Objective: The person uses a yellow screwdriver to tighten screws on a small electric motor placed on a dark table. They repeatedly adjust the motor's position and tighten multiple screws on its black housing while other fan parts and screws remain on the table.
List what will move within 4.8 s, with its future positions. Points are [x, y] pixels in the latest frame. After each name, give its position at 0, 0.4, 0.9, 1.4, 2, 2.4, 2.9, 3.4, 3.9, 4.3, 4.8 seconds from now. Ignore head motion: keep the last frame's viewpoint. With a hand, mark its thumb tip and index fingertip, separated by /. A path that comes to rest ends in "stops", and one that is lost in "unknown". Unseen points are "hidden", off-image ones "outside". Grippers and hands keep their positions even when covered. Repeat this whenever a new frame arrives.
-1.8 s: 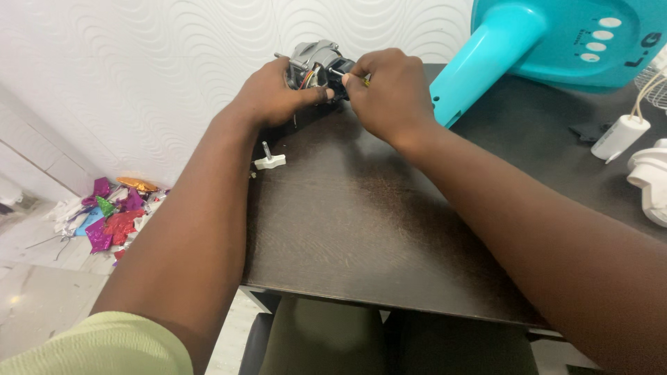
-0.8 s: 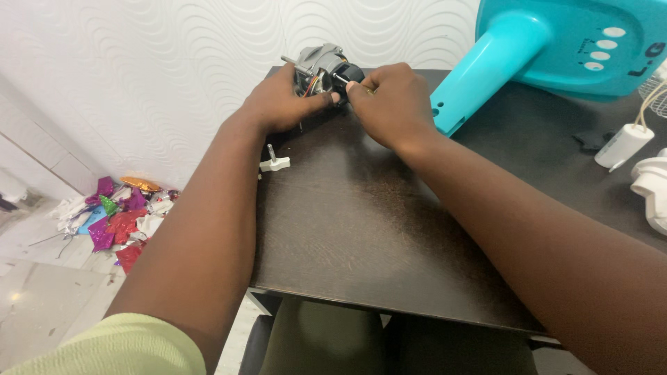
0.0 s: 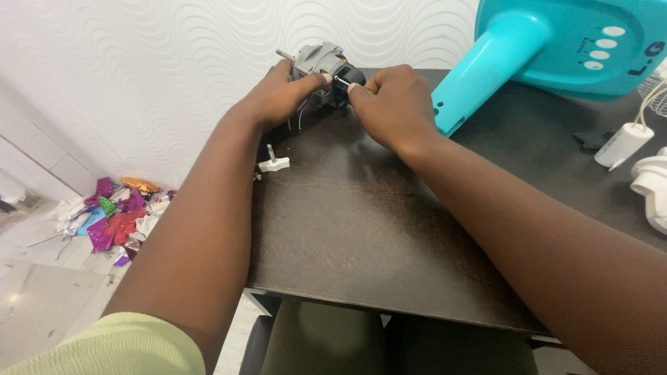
left hand: [327, 82]/[296, 69] [329, 81]/[296, 68] [328, 77]/[295, 75] [312, 76]/[305, 83] [308, 75]/[307, 91] [310, 71]/[308, 84] [313, 69]/[301, 82] [312, 70]/[297, 79] [313, 69]/[298, 79] [312, 67]/[302, 81] [311, 69]/[302, 84]

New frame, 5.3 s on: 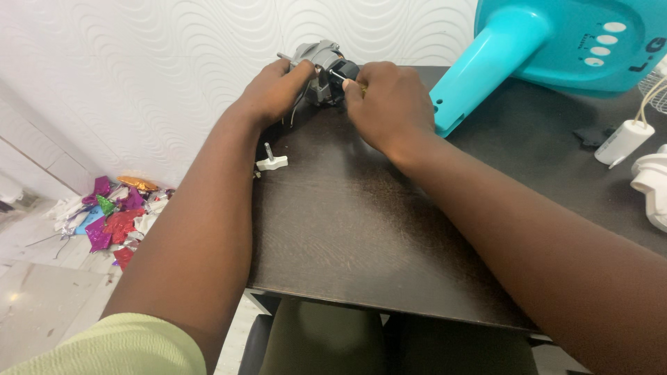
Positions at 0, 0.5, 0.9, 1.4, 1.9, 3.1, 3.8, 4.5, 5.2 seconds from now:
yellow screwdriver: [361, 87] [348, 77] [344, 79] [359, 80] [359, 81] [372, 75] [373, 73] [366, 74] [364, 73]
left hand: [309, 66]/[301, 80] [310, 67]/[298, 79] [309, 64]/[298, 80] [306, 68]/[291, 78] [310, 70]/[291, 71] [298, 45]/[290, 66] [301, 21]/[291, 44] [300, 29]/[291, 32] [306, 43]/[295, 39]
right hand: [348, 83]/[360, 94] [348, 73]/[357, 98] [345, 73]/[356, 107] [347, 88]/[365, 80] [342, 83]/[348, 79] [358, 74]/[359, 84] [366, 75]/[360, 96] stops

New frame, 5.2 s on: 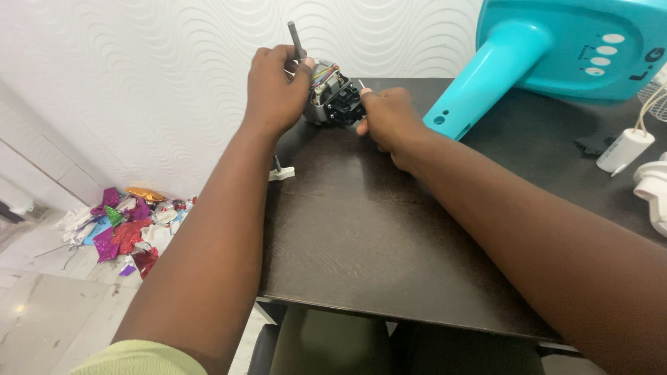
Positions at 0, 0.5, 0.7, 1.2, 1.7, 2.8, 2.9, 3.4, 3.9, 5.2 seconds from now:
small grey electric motor with black housing: [328, 95] [328, 96] [327, 94] [338, 91] [345, 90] [362, 79] stops
yellow screwdriver: [365, 89] [367, 91] [370, 91] [381, 94] [398, 110] [410, 127] [419, 127] [504, 119] [509, 149] [539, 144]
left hand: [309, 62]/[299, 57] [309, 60]/[296, 47] [310, 58]/[291, 29] [314, 49]/[295, 26] [332, 57]/[323, 40] [389, 83]/[390, 64] [403, 93]/[405, 75] [433, 123]/[437, 104] [453, 124]/[453, 110] [557, 106]/[576, 99]
right hand: [365, 90]/[362, 115] [361, 93]/[364, 123] [363, 95]/[359, 115] [372, 99]/[377, 105] [391, 118]/[397, 127] [401, 140]/[415, 126] [403, 138]/[420, 122] [485, 122]/[506, 127] [498, 141]/[526, 127] [529, 129]/[573, 107]

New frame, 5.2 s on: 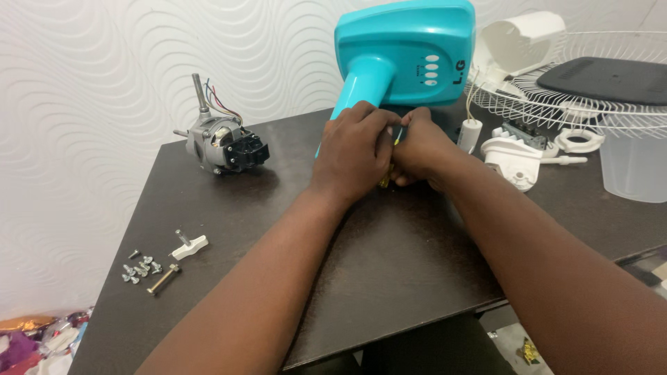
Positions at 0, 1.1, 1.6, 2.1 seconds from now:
yellow screwdriver: [393, 156] [407, 144] hidden hidden
left hand: [387, 129]/[397, 122] [389, 136]/[396, 128] [395, 138]/[403, 130] [406, 150]/[413, 140]
right hand: [381, 148]/[406, 123] [384, 139]/[394, 144] [441, 125]/[448, 121] [504, 131]/[523, 136]

